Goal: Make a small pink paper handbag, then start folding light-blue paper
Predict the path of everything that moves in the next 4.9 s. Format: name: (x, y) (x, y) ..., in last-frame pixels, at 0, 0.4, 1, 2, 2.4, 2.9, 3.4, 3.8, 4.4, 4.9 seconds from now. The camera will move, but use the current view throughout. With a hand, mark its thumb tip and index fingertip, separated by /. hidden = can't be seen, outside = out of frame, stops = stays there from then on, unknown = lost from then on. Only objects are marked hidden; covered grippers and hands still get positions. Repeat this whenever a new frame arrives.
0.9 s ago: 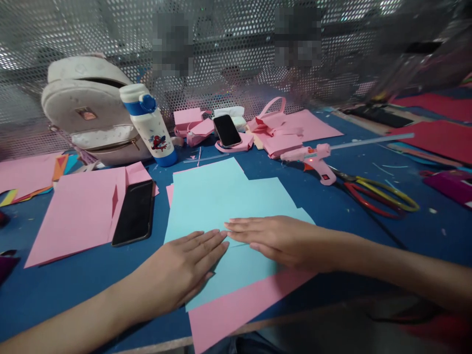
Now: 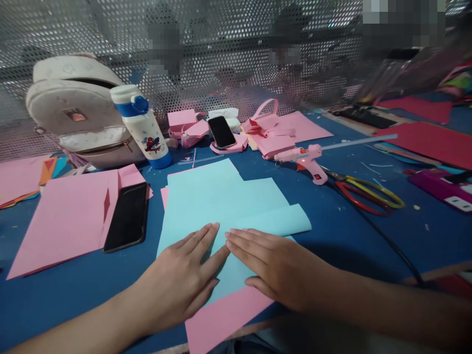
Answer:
light-blue creased paper sheet: (229, 221) (227, 220) (230, 223) (153, 290) (189, 266) (226, 228) (223, 236) (227, 239) (221, 239) (227, 241)
left hand: (211, 274)/(229, 246) (213, 276)/(228, 244) (211, 272)/(227, 247) (197, 195)/(190, 210) (217, 207)/(222, 203) (190, 217)/(197, 201) (169, 217)/(186, 208) (175, 245)/(193, 226) (196, 263)/(195, 221) (184, 269)/(179, 224)
right hand: (238, 279)/(224, 246) (253, 273)/(238, 243) (315, 270)/(295, 236) (322, 224)/(278, 191) (243, 211)/(246, 199) (260, 203)/(253, 196) (250, 210)/(247, 214) (243, 245)/(229, 219) (253, 258)/(242, 215) (288, 259)/(276, 217)

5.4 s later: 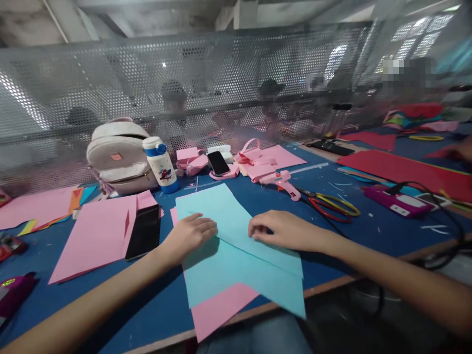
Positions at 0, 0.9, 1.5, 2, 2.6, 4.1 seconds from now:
light-blue creased paper sheet: (237, 244) (219, 230) (221, 230) (219, 236) (217, 240) (218, 229)
left hand: (208, 233)/(217, 232) (217, 249)/(230, 235) (247, 291)/(266, 286) (244, 302)/(263, 285) (221, 262)/(243, 261) (195, 223)/(194, 194)
right hand: (256, 234)/(251, 238) (235, 225)/(217, 225) (236, 233)/(217, 226) (213, 208)/(206, 196) (206, 214)/(210, 220) (232, 241)/(220, 243)

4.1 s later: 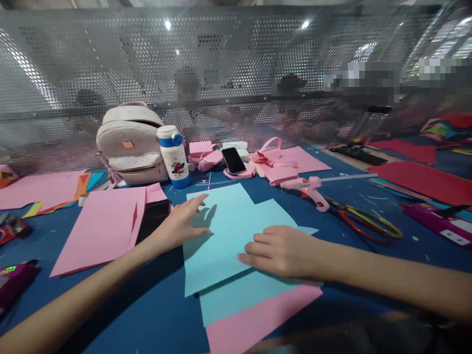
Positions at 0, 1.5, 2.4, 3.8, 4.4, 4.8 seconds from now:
light-blue creased paper sheet: (237, 239) (209, 246) (232, 270) (241, 268) stops
left hand: (209, 228)/(210, 195) (213, 229)/(222, 216) (220, 253)/(244, 258) (267, 316)/(271, 287) (266, 319)/(272, 289) (262, 313)/(274, 292)
right hand: (255, 256)/(240, 256) (247, 259)/(239, 261) (278, 247)/(288, 258) (261, 242)/(272, 247) stops

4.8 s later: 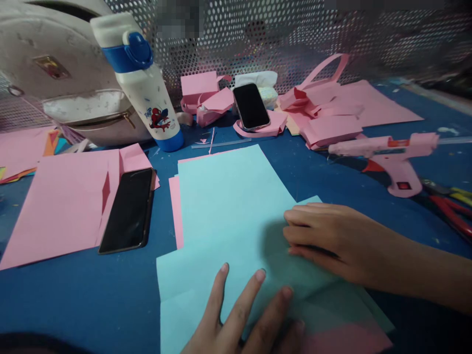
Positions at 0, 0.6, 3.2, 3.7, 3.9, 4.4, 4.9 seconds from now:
light-blue creased paper sheet: (247, 273) (251, 274) (255, 270) (254, 271) (253, 271) (255, 275) (267, 265)
right hand: (287, 247)/(306, 255) (287, 247)/(303, 255) (333, 344)/(290, 265) (338, 310)/(309, 245) (351, 306)/(335, 240) (365, 284)/(337, 239) (387, 261)/(350, 240)

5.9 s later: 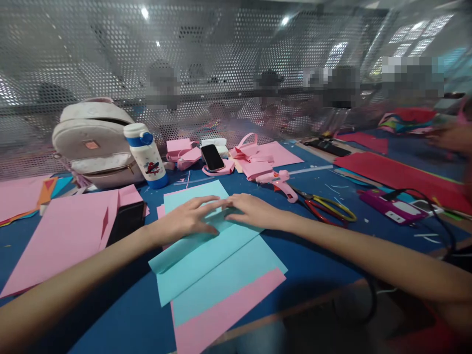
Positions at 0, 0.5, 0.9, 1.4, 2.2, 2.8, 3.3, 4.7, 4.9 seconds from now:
light-blue creased paper sheet: (208, 242) (230, 234) (229, 239) (226, 237) stops
left hand: (209, 229)/(220, 233) (195, 249)/(216, 238) (213, 272)/(222, 248) (208, 262)/(213, 242) (197, 264)/(196, 229) (201, 265)/(196, 231) (198, 261)/(198, 233) (200, 261)/(202, 232) (202, 260)/(205, 234)
right hand: (226, 218)/(222, 212) (244, 221)/(244, 218) (218, 231)/(204, 212) (207, 227)/(193, 218) (206, 226)/(193, 218) (206, 225)/(193, 218) (206, 224)/(193, 217) (211, 228)/(194, 223) (211, 223)/(193, 219)

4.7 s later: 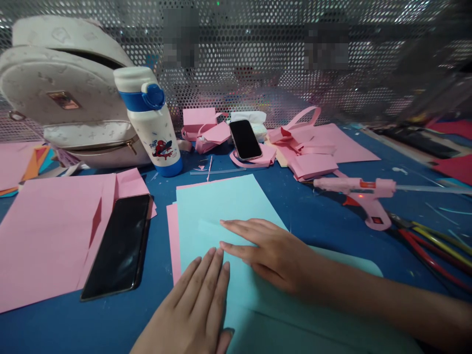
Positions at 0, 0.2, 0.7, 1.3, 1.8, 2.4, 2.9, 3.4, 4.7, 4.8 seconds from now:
light-blue creased paper sheet: (274, 287) (275, 288) (275, 287) (279, 281) (280, 282) (276, 286) (287, 286) (274, 266) (253, 275) (253, 274)
left hand: (229, 319)/(232, 268) (233, 320)/(238, 272) (236, 324)/(240, 270) (236, 325)/(241, 271) (234, 333)/(242, 274) (228, 332)/(242, 278) (217, 293)/(244, 272) (209, 210)/(234, 209) (233, 276)/(251, 242) (232, 276)/(251, 243)
right hand: (246, 261)/(219, 247) (247, 253)/(219, 242) (247, 256)/(220, 242) (251, 259)/(235, 240) (207, 237)/(196, 221) (314, 267)/(283, 243) (350, 278)/(314, 248) (317, 294)/(283, 268) (318, 352)/(281, 334) (317, 347)/(281, 334)

